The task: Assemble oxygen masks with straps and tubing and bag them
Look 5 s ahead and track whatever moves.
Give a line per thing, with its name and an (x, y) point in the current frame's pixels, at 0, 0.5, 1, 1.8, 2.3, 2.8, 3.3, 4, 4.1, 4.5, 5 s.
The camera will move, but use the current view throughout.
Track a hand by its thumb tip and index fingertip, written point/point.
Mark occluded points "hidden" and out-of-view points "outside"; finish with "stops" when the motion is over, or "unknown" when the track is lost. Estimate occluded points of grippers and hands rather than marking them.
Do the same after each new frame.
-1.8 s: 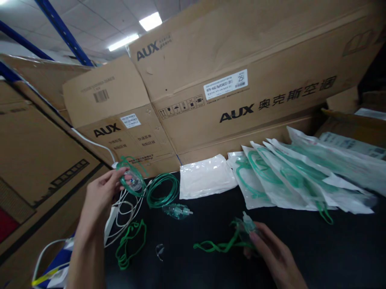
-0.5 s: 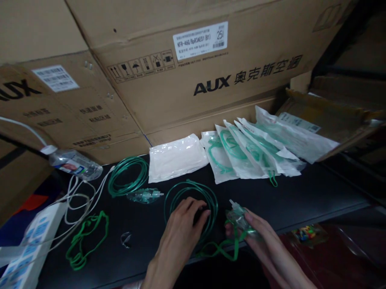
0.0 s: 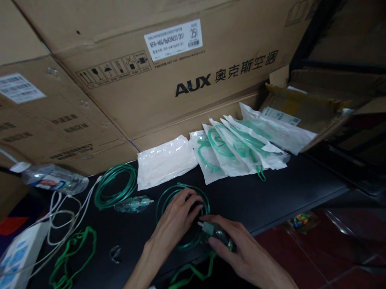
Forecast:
clear green oxygen mask with strap: (218, 235) (212, 235) (214, 238) (212, 232) (217, 229) (220, 228) (216, 218) (214, 227) (215, 226) (216, 228) (216, 223)
coil of green tubing: (183, 214) (187, 210) (187, 210) (189, 212) (192, 213) (188, 216) (179, 211) (176, 213) (176, 214) (175, 216) (175, 217)
left hand: (199, 206)/(204, 202) (202, 212)/(212, 206) (204, 207)/(210, 202) (204, 209)/(214, 202) (210, 209)/(217, 204) (200, 199)/(205, 198) (190, 198)/(195, 198) (197, 213)/(201, 208) (199, 215)/(203, 209) (199, 215)/(203, 210) (198, 215)/(201, 213)
right hand: (212, 241)/(203, 222) (206, 242)/(199, 229) (210, 246)/(201, 227) (210, 238)/(203, 222) (214, 234)/(206, 222) (214, 232)/(207, 220) (207, 221)/(203, 208) (205, 219)/(205, 226) (205, 216)/(206, 226) (206, 214)/(208, 224) (203, 221)/(205, 231)

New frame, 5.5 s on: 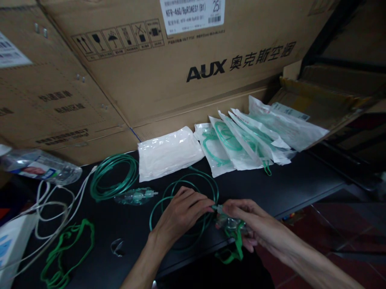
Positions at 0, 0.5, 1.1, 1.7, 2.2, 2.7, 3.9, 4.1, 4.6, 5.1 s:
clear green oxygen mask with strap: (231, 221) (230, 216) (234, 209) (219, 193) (217, 218) (213, 225) (242, 287) (242, 287) (244, 278) (250, 286)
coil of green tubing: (184, 209) (184, 209) (189, 205) (188, 220) (177, 228) (184, 224) (207, 227) (210, 234) (212, 240) (222, 248)
left hand: (211, 209)/(214, 205) (210, 212)/(212, 210) (198, 221)/(200, 214) (194, 245)/(197, 241) (182, 258)/(184, 251) (158, 228)/(144, 215) (176, 223)/(176, 218) (182, 243)/(180, 226) (204, 218)/(210, 189) (196, 241)/(195, 227)
right hand: (220, 205)/(221, 220) (219, 216)/(216, 221) (230, 210)/(217, 202) (225, 203)/(201, 202) (236, 239)/(215, 239) (214, 231)/(216, 213) (252, 277)/(243, 247) (241, 262)/(224, 253) (239, 253)/(225, 246) (251, 250)/(232, 240)

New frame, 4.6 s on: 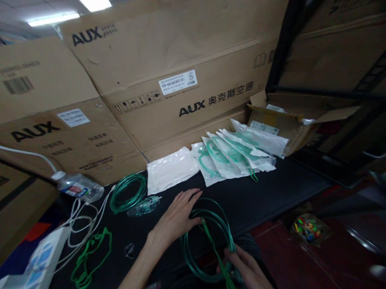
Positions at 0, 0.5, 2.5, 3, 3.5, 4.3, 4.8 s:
clear green oxygen mask with strap: (234, 271) (238, 276) hidden hidden (251, 267) (248, 281) outside
coil of green tubing: (207, 239) (216, 247) hidden hidden (244, 224) (228, 236) (221, 243)
white and clear packaging pouch: (172, 170) (172, 170) (173, 171) (155, 176) (194, 211) (189, 201) (188, 201)
left hand: (200, 221)/(204, 196) (194, 243)/(194, 233) (151, 181)/(147, 185) (140, 190)/(143, 196) (216, 267)/(218, 273) (194, 237)/(199, 232) (193, 223)/(195, 223)
right hand: (226, 245)/(220, 248) (235, 242)/(226, 241) unknown

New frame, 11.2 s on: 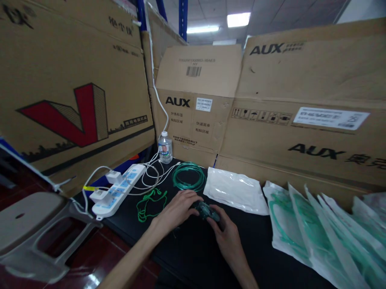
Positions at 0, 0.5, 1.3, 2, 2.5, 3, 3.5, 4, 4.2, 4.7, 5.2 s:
clear green oxygen mask: (208, 212) (213, 211) (203, 241) (241, 248) (242, 256) (244, 259) (246, 261) (246, 261) (247, 261) (248, 261) (246, 266)
small metal nose clip: (176, 228) (176, 228) (176, 228) (222, 241) (217, 243) (223, 250) (225, 252) (227, 254) (227, 254) (223, 253) (227, 253)
left hand: (198, 210)/(205, 202) (199, 215)/(206, 205) (171, 240)/(176, 231) (222, 248)/(223, 251) (218, 246)/(217, 238) (222, 252)/(226, 240) (226, 251)/(223, 251) (228, 257)/(229, 251) (233, 259)/(230, 250) (225, 257)/(226, 246) (225, 258)/(228, 248)
right hand: (209, 215)/(208, 206) (213, 212)/(212, 203) (197, 258)/(194, 229) (244, 262)/(239, 235) (246, 263)/(240, 243) (241, 265)/(238, 250) (241, 265)/(239, 250) (238, 266)/(240, 255) (239, 268)/(242, 255) (244, 271)/(243, 252) (238, 273)/(241, 260)

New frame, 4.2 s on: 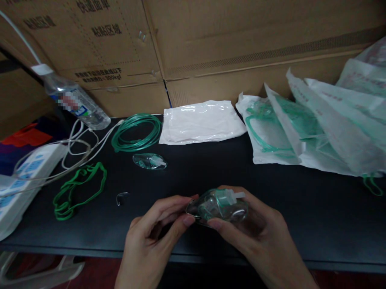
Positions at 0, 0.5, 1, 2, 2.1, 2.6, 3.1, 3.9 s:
clear green oxygen mask: (217, 206) (215, 209) (214, 217) (211, 203) (212, 203) stops
small metal nose clip: (188, 210) (185, 209) (191, 206) (200, 198) (201, 198) (206, 206) (206, 207) (209, 211)
left hand: (196, 213)/(192, 202) (188, 214)/(188, 198) (188, 214)/(188, 201) (198, 202)/(202, 192) (197, 202)/(202, 192) (199, 202)/(201, 194) (199, 203)/(205, 196) (204, 206)/(208, 198)
right hand: (206, 222)/(210, 200) (209, 229)/(207, 198) (203, 234)/(206, 210) (203, 211)/(204, 196) (204, 212)/(207, 197) (206, 211)/(209, 199) (206, 217)/(209, 208) (208, 220)/(210, 214)

